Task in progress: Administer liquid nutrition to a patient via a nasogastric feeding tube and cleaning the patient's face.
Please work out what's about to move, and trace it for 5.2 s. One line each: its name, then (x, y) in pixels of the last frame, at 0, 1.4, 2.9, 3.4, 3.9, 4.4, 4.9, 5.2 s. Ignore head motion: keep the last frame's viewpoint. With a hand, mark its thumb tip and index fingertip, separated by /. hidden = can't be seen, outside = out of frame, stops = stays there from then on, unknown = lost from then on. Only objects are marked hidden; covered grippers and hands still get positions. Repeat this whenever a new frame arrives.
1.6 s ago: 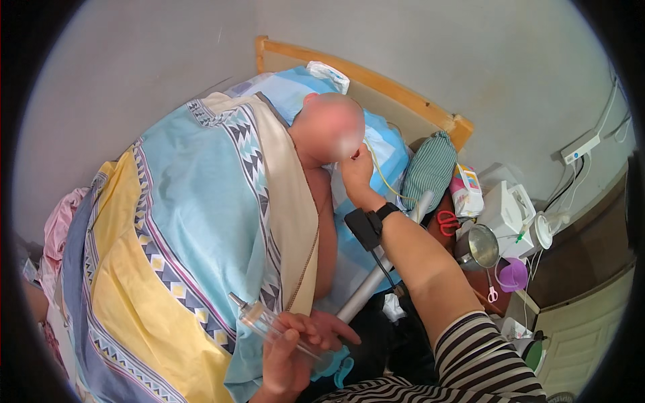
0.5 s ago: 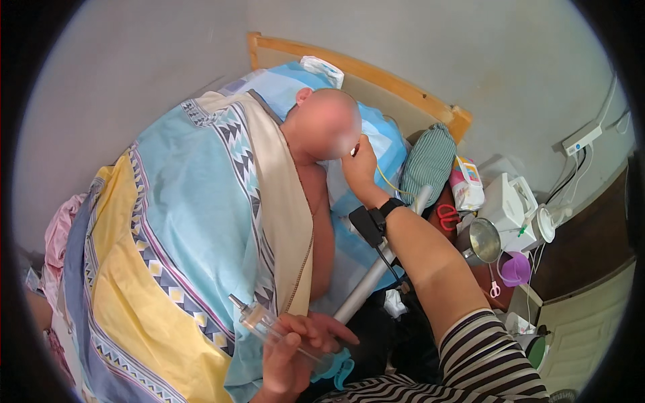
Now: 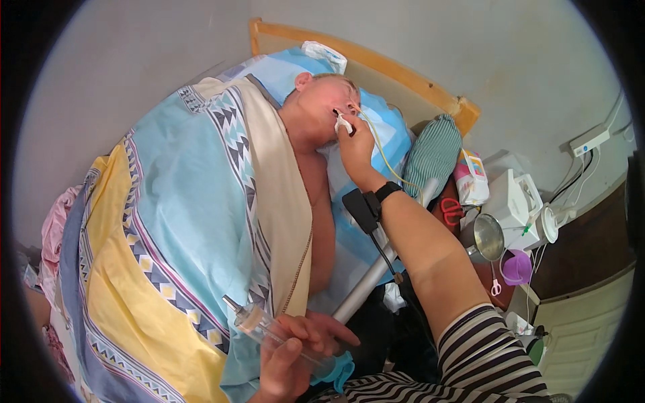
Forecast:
white tissue: (343, 124) (345, 114) (342, 112) (353, 137) (480, 266) (412, 308) stops
large feeding syringe with teal handle: (276, 334) (279, 335) (279, 334) (278, 334) (285, 340) (388, 356) (446, 329) (464, 339)
left hand: (301, 339)/(312, 340) (307, 341)/(314, 341) (300, 338)/(309, 341) (295, 335)/(309, 337) (270, 318)/(292, 327) (398, 343)/(398, 345) (445, 322)/(444, 320) (445, 259)/(435, 250)
right hand: (341, 126)/(344, 118) (341, 117)/(349, 110) (340, 114)/(345, 108) (346, 139)/(352, 137) (495, 283)/(511, 264) (413, 350)/(415, 323) (432, 348)/(438, 320) (451, 355)/(455, 335)

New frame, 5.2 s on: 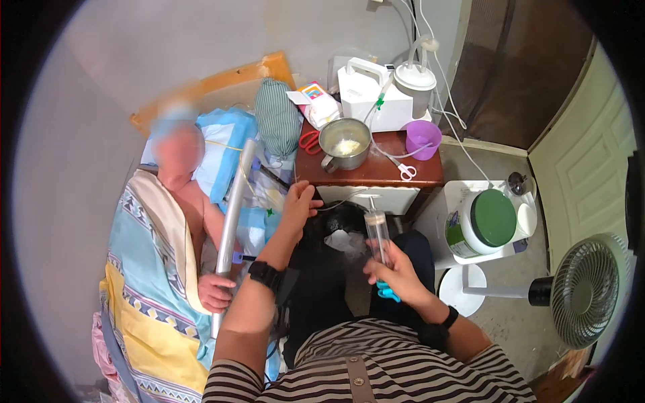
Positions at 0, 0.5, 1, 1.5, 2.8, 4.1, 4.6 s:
large feeding syringe with teal handle: (380, 244) (390, 250) (414, 250) (412, 278) (412, 308) (381, 284) (343, 261)
steel mug: (345, 143) (344, 147) (348, 191) (372, 231) (371, 294) (331, 259) (320, 266)
left hand: (311, 186)/(309, 184) (327, 166)/(329, 175) (320, 224)/(317, 229) (337, 268)/(330, 264) (339, 320)/(332, 311) (331, 284)/(317, 284) (329, 284)/(315, 284)
right hand: (370, 266)/(368, 244) (380, 268)/(379, 247) (402, 259)/(402, 242) (406, 268)/(406, 261) (405, 269)/(399, 258) (400, 305)/(387, 275) (370, 260)/(359, 248)

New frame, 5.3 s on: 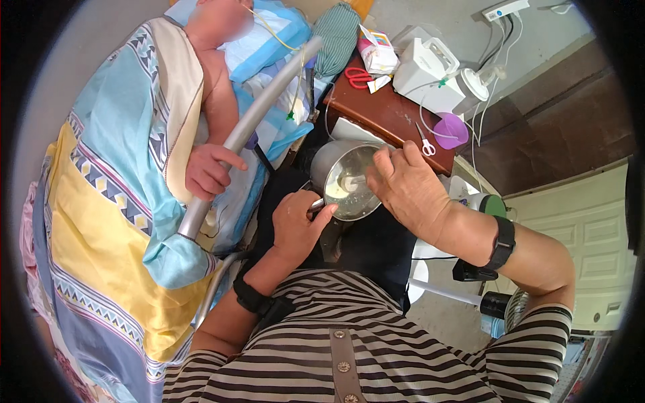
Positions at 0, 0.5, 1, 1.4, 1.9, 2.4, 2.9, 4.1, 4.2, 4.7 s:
large feeding syringe with teal handle: (363, 180) (369, 177) (382, 170) (382, 166) (370, 182) (378, 185) (368, 180) stops
left hand: (334, 208)/(319, 206) (333, 203)/(315, 202) (334, 203)/(315, 203) (334, 204)/(315, 204) (330, 205)/(312, 208) (331, 207)/(313, 208) (322, 198)/(306, 205) (320, 194)/(303, 202) (318, 194)/(302, 203) (314, 194)/(301, 204)
right hand: (391, 186)/(380, 167) (402, 187)/(392, 167) (407, 187)/(405, 164) (408, 181)/(407, 157) (401, 195)/(398, 165) (401, 199)/(402, 173) (392, 189)/(397, 171) (407, 169)/(398, 160) (406, 173)/(397, 164) (407, 176)/(391, 168)

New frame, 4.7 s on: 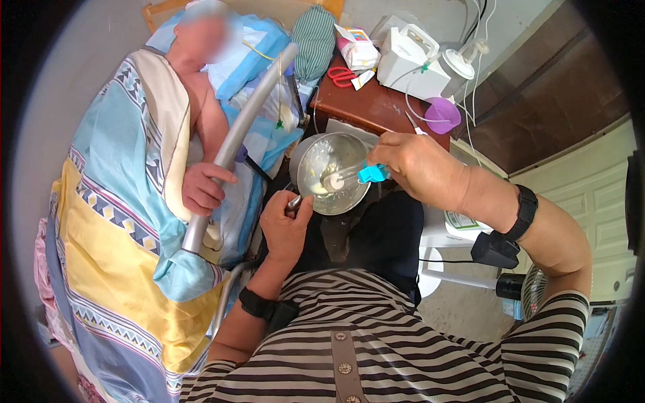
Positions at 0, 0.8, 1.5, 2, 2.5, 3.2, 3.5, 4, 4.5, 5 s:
large feeding syringe with teal handle: (353, 177) (356, 166) (359, 172) (365, 161) (360, 166) (359, 164) (368, 158) (361, 159) (370, 158) (359, 164)
right hand: (394, 168)/(375, 162) (403, 153)/(392, 144) (402, 160)/(396, 149) (410, 151)/(407, 147) (406, 155)/(405, 148) (401, 161)/(411, 143) (412, 146)/(416, 139) (406, 139)/(411, 134) (415, 155)/(417, 151) (409, 165)/(409, 159)

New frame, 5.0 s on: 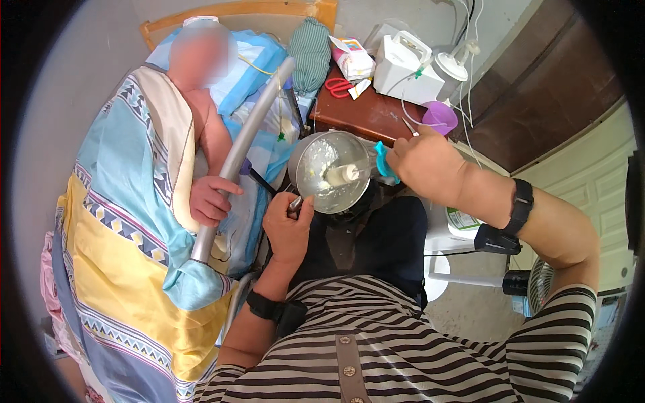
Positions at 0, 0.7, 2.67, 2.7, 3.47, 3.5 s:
large feeding syringe with teal handle: (360, 170) (355, 159) (377, 155) (379, 155) (418, 178) (418, 177)
steel mug: (331, 172) (328, 172) (322, 160) (321, 158) (364, 104) (366, 102)
left hand: (310, 199)/(298, 210) (307, 198)/(296, 208) (298, 181)/(292, 193) (297, 179)/(291, 191) (349, 124)/(352, 124) (352, 123)/(353, 121)
right hand: (408, 168)/(407, 163) (406, 158)/(404, 153) (423, 165)/(436, 160) (425, 167)/(439, 164) (427, 222)/(424, 226) (426, 221)/(422, 225)

